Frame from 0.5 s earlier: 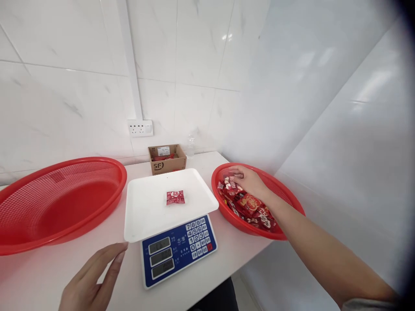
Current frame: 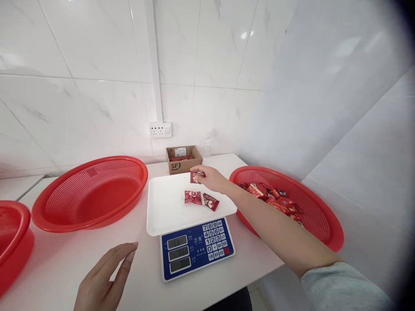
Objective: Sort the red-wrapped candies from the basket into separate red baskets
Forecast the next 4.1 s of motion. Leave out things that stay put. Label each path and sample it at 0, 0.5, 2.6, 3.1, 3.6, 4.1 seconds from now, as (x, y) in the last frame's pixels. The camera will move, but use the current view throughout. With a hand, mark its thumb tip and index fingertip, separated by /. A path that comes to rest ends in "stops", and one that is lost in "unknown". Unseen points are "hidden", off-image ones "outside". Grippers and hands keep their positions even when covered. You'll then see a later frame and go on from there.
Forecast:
pinkish-red candy packet with white edges: (193, 198) (183, 204) (174, 203) stops
dark red candy with white lettering: (196, 177) (183, 185) stops
dark red candy with white lettering: (211, 202) (210, 198) (202, 202) stops
large red and gold snack packet: (271, 210) (271, 210) hidden hidden (274, 181) (190, 189)
right hand: (199, 177)/(192, 171) (191, 216)/(185, 200) unknown

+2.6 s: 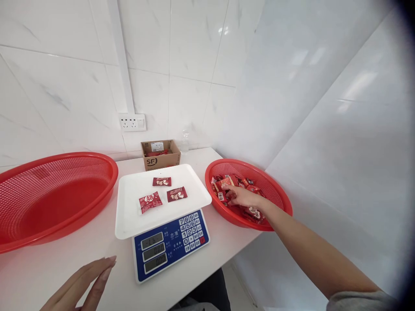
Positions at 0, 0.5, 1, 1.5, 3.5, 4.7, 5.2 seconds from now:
large red and gold snack packet: hidden hidden (244, 172) (166, 186) (169, 190) stops

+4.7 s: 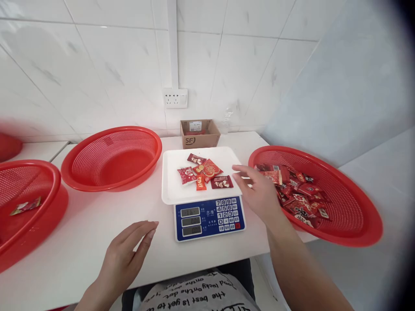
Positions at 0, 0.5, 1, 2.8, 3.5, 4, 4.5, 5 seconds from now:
pinkish-red candy packet with white edges: (187, 175) (187, 175) (187, 175) (187, 175) (186, 169) (116, 166) stops
left hand: (151, 233)/(158, 226) (191, 201)/(194, 185) (227, 178)/(214, 157) (133, 186)/(129, 174) (185, 176)/(193, 169) (178, 175)/(192, 171) (159, 158)/(168, 152) (215, 178)/(209, 161)
right hand: (236, 175)/(232, 168) (281, 198)/(277, 194) (281, 196)/(274, 193) (274, 200)/(272, 197) stops

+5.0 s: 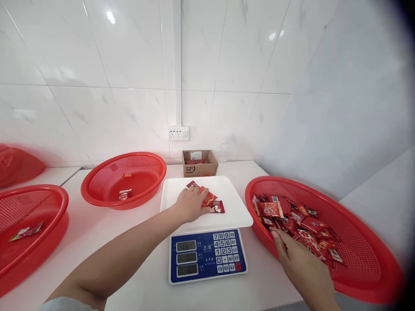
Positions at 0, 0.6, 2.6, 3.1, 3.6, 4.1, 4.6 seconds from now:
large red and gold snack packet: (207, 197) (130, 189) (128, 185) stops
red candy with white label: hidden hidden hidden hidden hidden (267, 191) (191, 197)
red candy with gold print: hidden hidden hidden hidden hidden (284, 209) (219, 201)
dark red candy with picture: hidden hidden hidden hidden hidden (285, 194) (215, 187)
left hand: (212, 208)/(207, 191) (162, 173)/(164, 165) unknown
right hand: (276, 235)/(271, 231) (276, 234)/(270, 231) (278, 234)/(270, 232) (278, 240)/(267, 220) (278, 221)/(271, 206) (274, 194)/(272, 188) (212, 188)/(212, 185)

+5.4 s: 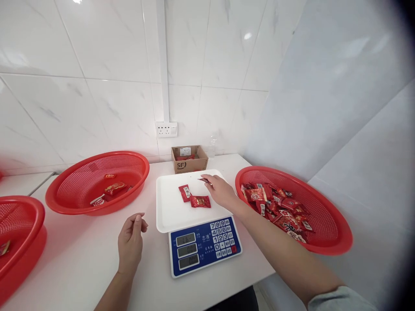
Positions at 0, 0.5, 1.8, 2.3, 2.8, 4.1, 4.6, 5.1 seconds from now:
dark red candy with picture: (204, 181) (199, 189) stops
red and white patterned candy: hidden hidden hidden (281, 208) hidden (204, 200) (209, 201) (209, 201)
right hand: (206, 183)/(201, 176) (203, 207)/(195, 199) unknown

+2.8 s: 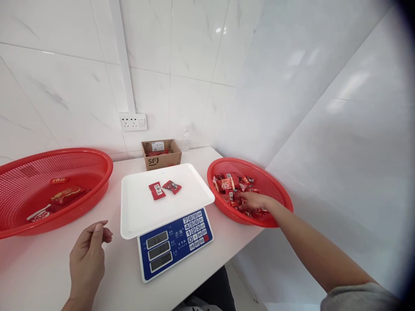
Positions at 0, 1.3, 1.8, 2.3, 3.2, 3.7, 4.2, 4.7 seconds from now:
red and white patterned candy: hidden (175, 196) (179, 197) (179, 197) (179, 197) (179, 197) (179, 197) (162, 202)
shiny red candy packet: hidden hidden hidden hidden (246, 195) (252, 181) (182, 187) (180, 196)
right hand: (241, 208)/(236, 200) (172, 194)/(167, 182) (181, 193)/(176, 184) (248, 210)/(242, 192) (240, 205)/(240, 200) (244, 188)/(247, 183) (175, 189)/(183, 184) (172, 197)/(177, 191)

